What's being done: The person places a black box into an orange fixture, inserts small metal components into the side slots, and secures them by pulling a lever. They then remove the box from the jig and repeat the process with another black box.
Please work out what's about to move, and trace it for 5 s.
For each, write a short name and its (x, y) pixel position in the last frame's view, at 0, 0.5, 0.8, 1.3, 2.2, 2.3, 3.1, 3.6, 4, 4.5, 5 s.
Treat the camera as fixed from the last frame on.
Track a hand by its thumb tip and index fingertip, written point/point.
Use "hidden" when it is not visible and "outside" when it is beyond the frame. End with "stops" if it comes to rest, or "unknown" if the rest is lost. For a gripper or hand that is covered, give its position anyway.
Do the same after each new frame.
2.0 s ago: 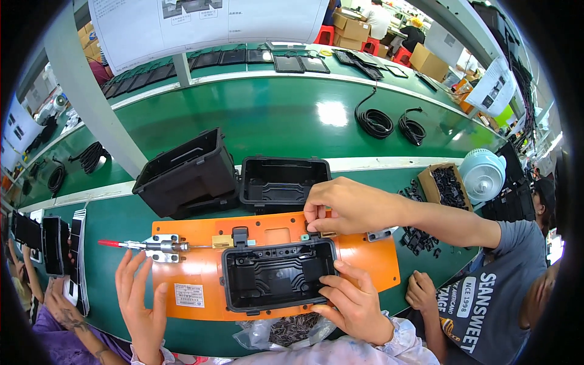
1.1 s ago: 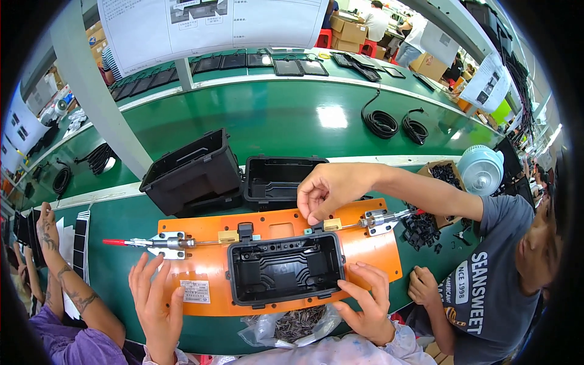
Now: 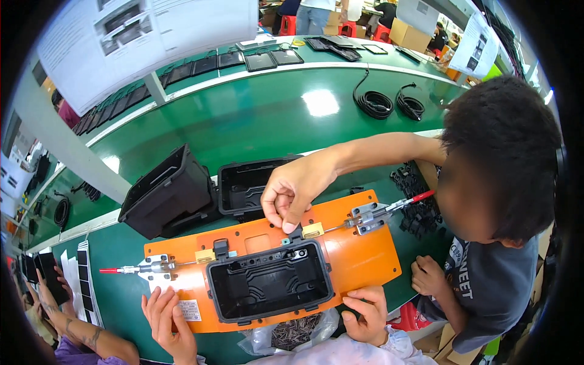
black plastic box: (269, 281) (269, 281) (269, 281) (272, 282) (266, 283) (261, 284) (305, 297) (298, 288) (276, 299) (300, 305) (424, 223)
left hand: (172, 307)/(175, 297) (185, 317)/(184, 302) (198, 313)/(194, 298) (228, 318)/(201, 292) (209, 324)/(183, 291) (198, 314)/(181, 291) (295, 358)/(281, 351) (302, 348)/(289, 350) (208, 319)/(185, 303) (223, 328)/(189, 295) (374, 268)/(435, 257)
right hand: (340, 312)/(345, 299) (331, 316)/(337, 301) (334, 312)/(341, 297) (311, 310)/(331, 269) (307, 314)/(314, 300) (305, 316)/(312, 302) (324, 305)/(342, 293) (321, 292)/(332, 281) (311, 317)/(319, 319) (327, 326)/(337, 324) (421, 226)/(394, 197)

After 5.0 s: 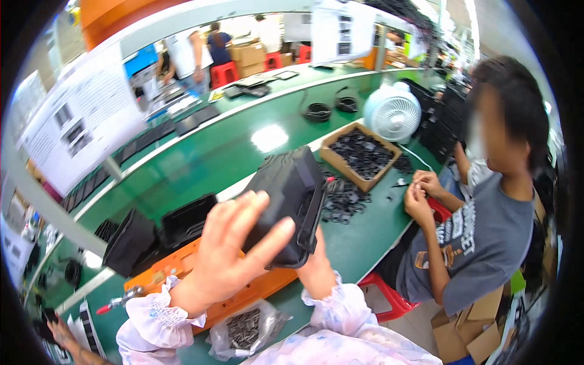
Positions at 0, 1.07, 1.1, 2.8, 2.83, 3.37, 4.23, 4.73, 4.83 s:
black plastic box: (287, 203) (293, 141) (292, 142) (233, 147) (232, 147) (222, 145) stops
black plastic box: (188, 220) (188, 220) (188, 220) (188, 220) (188, 220) (188, 220) (191, 218) (199, 193) (197, 199)
left hand: (266, 252)/(289, 223) (259, 165)/(235, 112) (260, 169)/(237, 114) (215, 156)/(208, 166) (214, 154)/(205, 164) (151, 271)/(143, 252) (180, 300)/(172, 286) (171, 297)/(162, 282) (165, 295)/(154, 279)
right hand: (313, 208)/(284, 194) (336, 179)/(322, 170) (335, 179)/(321, 170) (330, 186)/(325, 177) (331, 186)/(326, 177) (346, 198)/(340, 188) (243, 222)/(232, 220) (263, 197)/(246, 192) (266, 209)/(247, 203)

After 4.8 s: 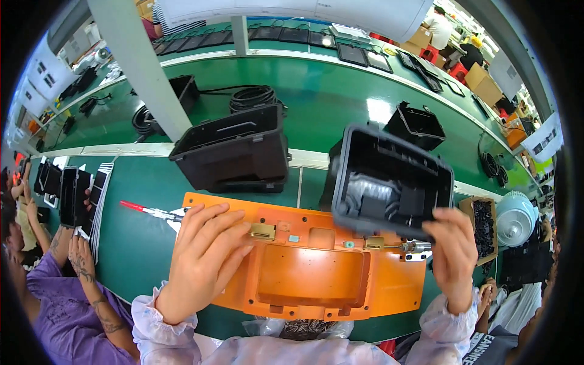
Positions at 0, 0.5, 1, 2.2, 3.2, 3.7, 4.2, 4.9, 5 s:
black plastic box: (391, 184) (327, 271) (323, 273) (317, 279) stops
small black latch clip: hidden hidden hidden hidden hidden hidden (461, 266) (356, 222) (360, 211)
left hand: (241, 250)/(244, 228) (232, 280)/(231, 247) (264, 313)/(278, 288) (246, 169)/(243, 121) (227, 173)/(233, 118) (219, 184)/(234, 152) (220, 173)/(235, 136) (323, 253)/(337, 234) (325, 252)/(338, 235)
right hand: (429, 244)/(424, 227) (380, 309)/(374, 297) (373, 319)/(365, 301) (418, 288)/(432, 267) (442, 257)/(448, 245) (462, 266)/(458, 252) (466, 269)/(463, 260) (360, 220)/(363, 220) (362, 215)/(368, 212)

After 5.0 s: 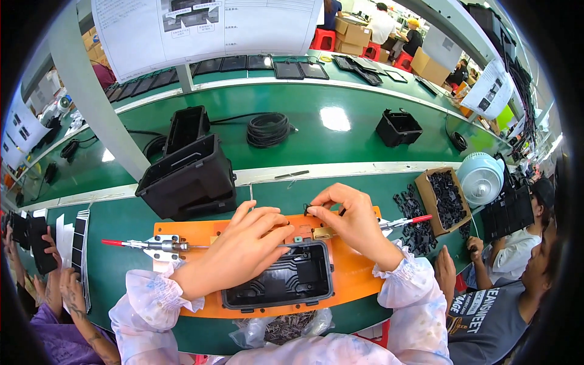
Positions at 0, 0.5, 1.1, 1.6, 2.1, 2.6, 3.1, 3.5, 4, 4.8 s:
black plastic box: (188, 130) (188, 130) (188, 130) (188, 130) (188, 130) (188, 130) (188, 130) (188, 130) (188, 130) (288, 150)
small black latch clip: (308, 210) (300, 230) (305, 230) (305, 230) (306, 230) hidden hidden hidden (306, 231) (306, 231)
small black latch clip: hidden hidden (350, 203) (339, 198) (340, 198) (252, 214) (246, 215) (235, 235) stops
left hand: (282, 252)/(288, 234) (286, 258)/(294, 237) (295, 268)/(310, 243) (292, 255)/(306, 242) (297, 262)/(309, 245) (190, 219)/(192, 197) (217, 240)/(220, 224) (220, 247)/(221, 234) (239, 264)/(241, 245) (240, 267)/(240, 242)
right hand: (310, 212)/(315, 209) (303, 233)/(309, 229) (347, 190)/(336, 183) (340, 205)/(327, 185) (341, 203)/(337, 176) (258, 218)/(255, 212) (252, 219)/(246, 211) (244, 239)/(229, 235) (259, 196)/(249, 185) (333, 166)/(330, 160)

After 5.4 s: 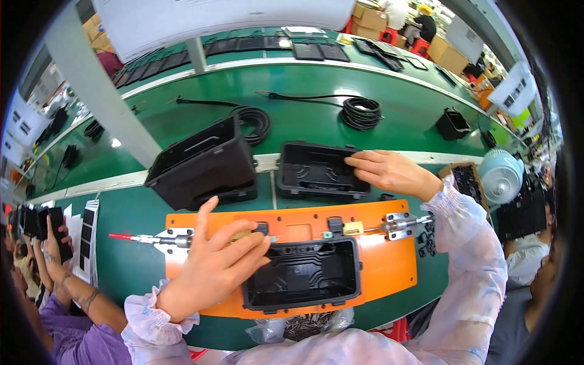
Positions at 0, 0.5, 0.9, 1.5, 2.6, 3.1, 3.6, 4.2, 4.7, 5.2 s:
red-handled toggle clamp lever: hidden hidden (441, 223) (444, 224) hidden (408, 222) (408, 222) (408, 222) (408, 222) (446, 212)
red-handled toggle clamp lever: (120, 236) (120, 236) (120, 236) (120, 236) (120, 236) (127, 238) (110, 232) (201, 237) (199, 234) (117, 228)
left hand: (257, 262)/(267, 245) (245, 261)/(243, 223) (256, 266)/(257, 239) (270, 265)/(275, 241) (283, 260)/(289, 212) (103, 234)/(107, 227) (92, 230)/(97, 207) (209, 239)/(209, 216) (202, 230)/(203, 214) (95, 217)/(97, 206)
right hand: (370, 179)/(359, 171) (427, 212)/(427, 199) (454, 210)/(461, 195) (461, 201)/(450, 194) (361, 227)/(364, 197) (292, 264)/(269, 240) (291, 262)/(268, 243) (284, 261)/(266, 240) (339, 228)/(331, 199) (457, 189)/(450, 192)

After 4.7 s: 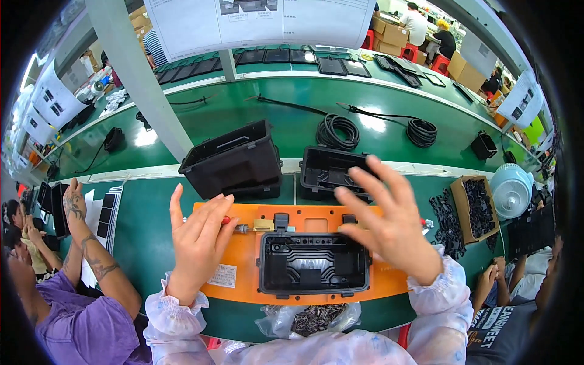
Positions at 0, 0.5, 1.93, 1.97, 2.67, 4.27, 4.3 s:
black plastic box: (315, 263) (315, 263) (430, 137) (431, 135) (410, 133) (444, 160) (444, 160)
black plastic box: (333, 173) (333, 173) (333, 173) (333, 173) (341, 174) (336, 248) (336, 248)
red-handled toggle clamp lever: (424, 223) (456, 223) stops
red-handled toggle clamp lever: (224, 220) (141, 212) (148, 218) stops
left hand: (227, 218)/(230, 201) (121, 199)/(124, 190) (296, 214)/(304, 195) (310, 213)/(319, 194) (318, 192)/(321, 178) (249, 198)/(272, 183) (248, 201)/(270, 186)
right hand: (352, 225)/(347, 196) (468, 200)/(461, 203) (441, 161)/(447, 153) (441, 150)/(446, 143) (423, 141)/(422, 142) (349, 278)/(346, 262) (348, 282)/(343, 263)

